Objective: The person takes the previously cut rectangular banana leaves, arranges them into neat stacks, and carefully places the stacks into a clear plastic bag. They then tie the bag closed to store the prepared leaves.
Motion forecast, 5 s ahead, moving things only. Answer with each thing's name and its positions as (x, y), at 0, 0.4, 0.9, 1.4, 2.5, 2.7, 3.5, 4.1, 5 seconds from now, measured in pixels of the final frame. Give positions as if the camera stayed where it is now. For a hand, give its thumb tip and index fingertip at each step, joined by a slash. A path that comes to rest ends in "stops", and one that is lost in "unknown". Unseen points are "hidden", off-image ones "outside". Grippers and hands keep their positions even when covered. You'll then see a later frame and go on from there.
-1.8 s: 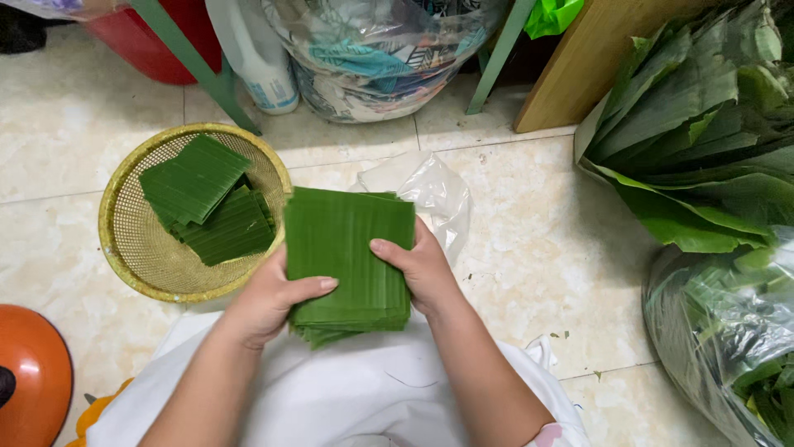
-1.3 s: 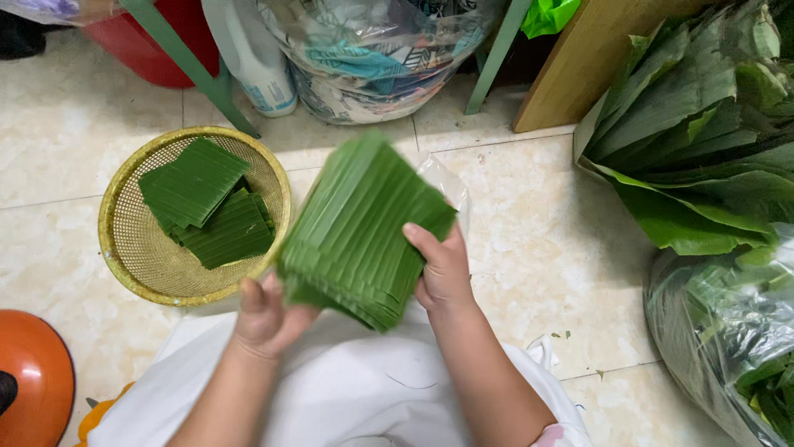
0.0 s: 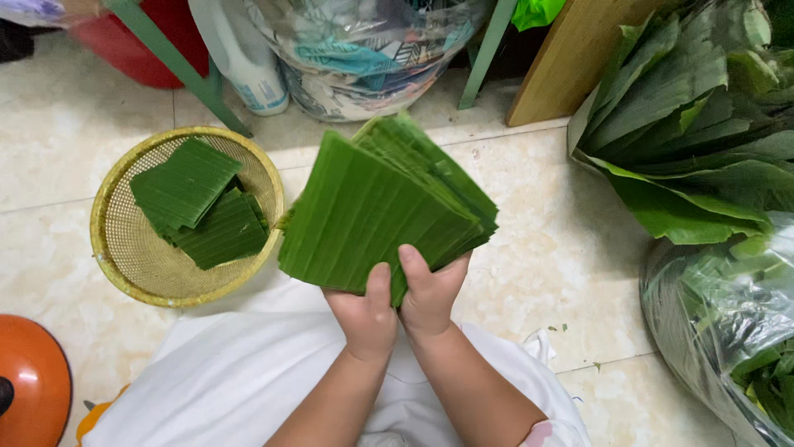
clear plastic bag: hidden hidden hidden hidden (426, 194) (456, 238) (393, 224) (403, 234) (415, 250)
stack of square banana leaves: (385, 209) (393, 203) (395, 205) (371, 233) (338, 220) (385, 252) (437, 231) (437, 231) (444, 248)
left hand: (385, 261)/(339, 235) (372, 262)/(293, 224) (295, 242)/(303, 179) (364, 245)/(357, 201) (323, 227)/(316, 196) (374, 252)/(373, 224) (434, 243)/(422, 212) (450, 230)/(429, 230) (363, 280)/(370, 270)
right hand: (403, 244)/(450, 212) (423, 235)/(448, 197) (424, 225)/(437, 190) (398, 236)/(408, 193) (431, 214)/(430, 212) (464, 221)/(470, 219) (470, 219)/(472, 226) (481, 225)/(476, 227) (473, 218)/(477, 211)

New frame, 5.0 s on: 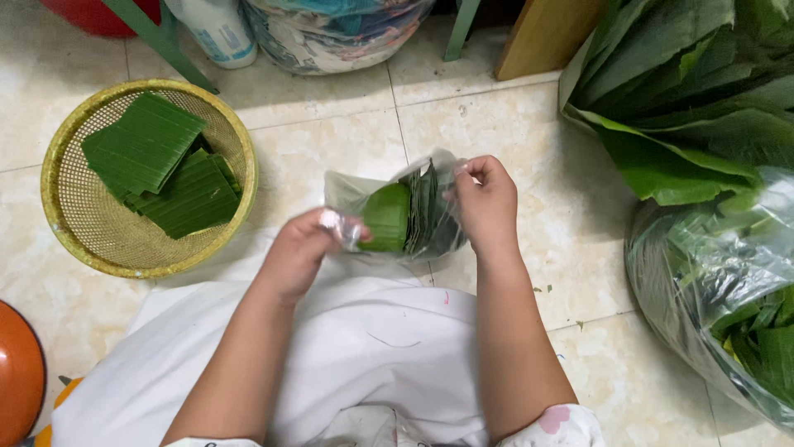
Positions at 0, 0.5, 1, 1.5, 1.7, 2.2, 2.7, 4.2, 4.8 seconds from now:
stack of square banana leaves: (193, 199) (193, 199) (202, 196) (170, 215) (137, 208) (135, 143) (163, 139) (472, 193) (441, 197)
left hand: (342, 243)/(348, 231) (331, 256)/(335, 242) (165, 218)/(133, 215) (152, 238)/(144, 235) (101, 229)/(96, 220) (127, 149)/(90, 180) (148, 138)/(125, 159) (417, 338)/(252, 215) (397, 289)/(264, 213)
right hand: (459, 173)/(464, 166) (369, 261)/(364, 263) (352, 261)/(352, 260) (351, 246)/(349, 246) (355, 249)/(355, 252) (363, 250)/(359, 252) (363, 252)/(356, 245) (546, 232)/(525, 180) (535, 261)/(519, 191)

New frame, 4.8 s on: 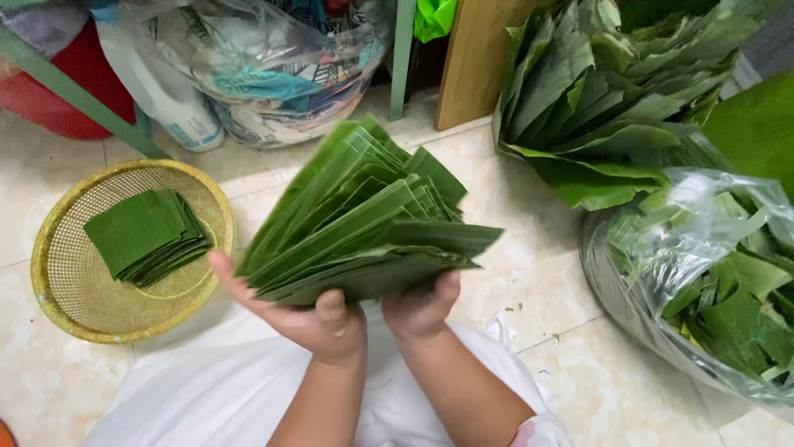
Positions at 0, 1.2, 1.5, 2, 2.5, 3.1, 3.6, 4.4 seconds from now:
clear plastic bag: hidden (375, 270) (375, 270) (343, 256) (343, 253) (341, 256) (333, 249) (376, 235)
stack of square banana leaves: (366, 221) (423, 189) (310, 250) (342, 259) (336, 261) (318, 265) (318, 265) hidden
stack of square banana leaves: (146, 236) (146, 236) (146, 236) (146, 236) (146, 236) (146, 236) (137, 223) (224, 253)
left hand: (334, 298)/(223, 256) (323, 241)/(281, 211) (289, 267)/(254, 237) (281, 264)/(268, 239) (289, 270)/(279, 230) (171, 223)/(161, 217) (141, 236)/(135, 249) (233, 271)/(209, 244)
right hand: (459, 265)/(441, 211) (446, 214)/(450, 180) (371, 251)/(371, 233) (376, 253)/(377, 237) (337, 272)/(346, 240) (330, 267)/(331, 256) (323, 256)/(324, 249) (374, 227)/(304, 238)

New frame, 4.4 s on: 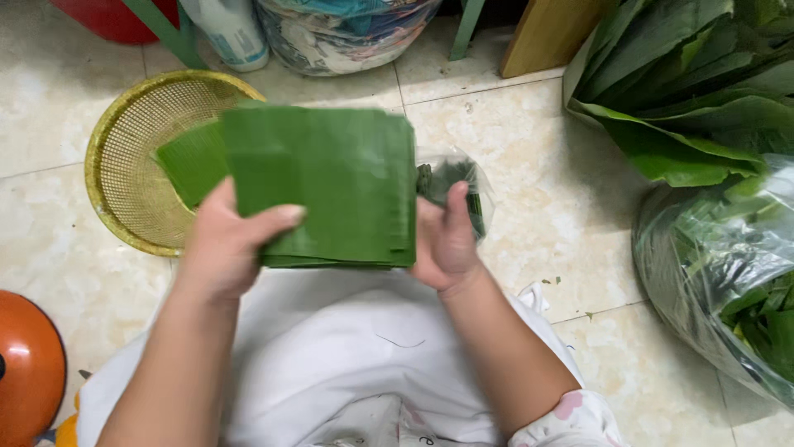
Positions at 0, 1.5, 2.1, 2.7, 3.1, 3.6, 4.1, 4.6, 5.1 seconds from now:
clear plastic bag: (449, 186) (415, 201) (411, 204) (393, 204) (399, 201) (382, 201) (375, 202) (365, 199) (375, 193)
stack of square banana leaves: (323, 186) (385, 189) (383, 191) (367, 202) (372, 196) (377, 206) stops
thin stack of light green banana leaves: (195, 161) (195, 161) (195, 161) (195, 161) (195, 161) (195, 161) (195, 161) (207, 160) (201, 126)
left hand: (293, 206)/(267, 174) (329, 217)/(316, 174) (321, 212)/(315, 174) (328, 197)/(311, 158) (337, 198)/(330, 165) (330, 196)/(333, 172) (337, 208)/(349, 186) (216, 183)/(185, 199) (190, 152)/(178, 140)
right hand: (451, 178)/(367, 180) (418, 192)/(432, 182) (403, 200)/(412, 189) (392, 225)/(408, 170) (374, 227)/(372, 209) (439, 173)/(447, 179) (378, 220)/(404, 198) (405, 205)/(427, 187) (442, 173)/(465, 154)

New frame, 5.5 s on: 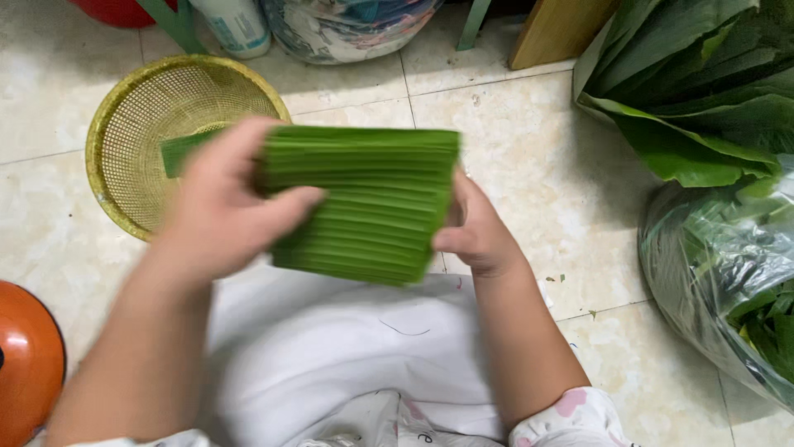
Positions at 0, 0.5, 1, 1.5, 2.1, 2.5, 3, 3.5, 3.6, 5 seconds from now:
clear plastic bag: (384, 198) (393, 208) (403, 187) (380, 185) (373, 197) (375, 192) (373, 187) (375, 191) (376, 190) (381, 195)
thin stack of light green banana leaves: (360, 201) (342, 150) (384, 191) (413, 205) (410, 168) (414, 189) (414, 189) (414, 189) (414, 189) hidden
narrow banana leaf piece: (184, 153) (184, 153) (184, 153) (184, 153) (184, 153) (184, 153) (211, 149) (225, 161) (227, 149) (348, 178)
left hand: (309, 187)/(298, 144) (325, 157)/(318, 132) (363, 185)/(350, 162) (415, 160)/(399, 152) (432, 204)/(405, 179) (198, 125)/(206, 115) (217, 172)/(200, 150) (226, 176)/(207, 160) (223, 160)/(205, 129) (396, 182)/(397, 184)
right hand: (432, 233)/(419, 141) (424, 199)/(462, 132) (429, 208)/(469, 153) (435, 226)/(463, 157) (461, 178)/(455, 184) (457, 173)/(451, 180) (441, 163)/(444, 172) (448, 167)/(449, 171) (447, 170)/(449, 173) (461, 169)/(452, 162)

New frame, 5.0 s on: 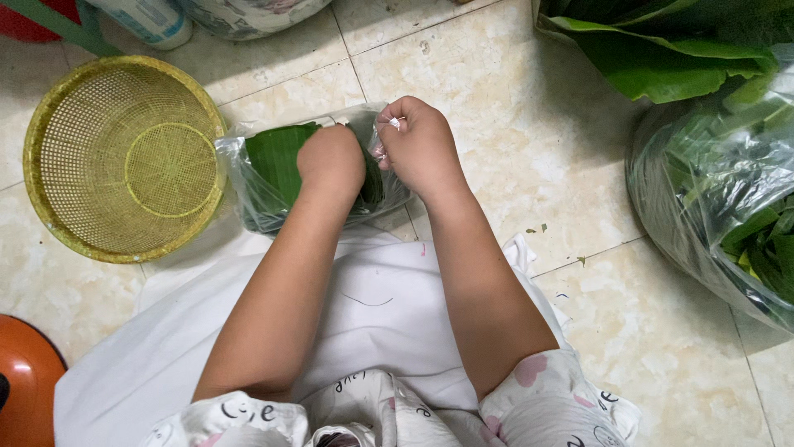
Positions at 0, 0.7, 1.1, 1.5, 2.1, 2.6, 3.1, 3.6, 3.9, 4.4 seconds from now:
clear plastic bag: (316, 171) (321, 179) (314, 178) (306, 182) (334, 220) (336, 220) (330, 212) (333, 213) stops
narrow banana leaf piece: (283, 159) (311, 178) hidden hidden hidden hidden hidden hidden hidden hidden
left hand: (341, 155)/(343, 156) (243, 173)/(249, 161) (302, 188)/(315, 152) (306, 192)/(310, 185) (339, 214)/(347, 206) (347, 201)/(345, 218) (344, 213)/(342, 216) (343, 215)/(344, 215) (344, 231)/(332, 235) (334, 175)/(331, 190)
right hand: (387, 129)/(378, 123) (390, 133)/(391, 106) (306, 202)/(294, 158) (304, 178)/(302, 166) (313, 205)/(297, 202) (325, 197)/(319, 167) (346, 218)/(348, 211) (346, 189)/(345, 194) (356, 175)/(357, 183) (335, 193)/(334, 189)

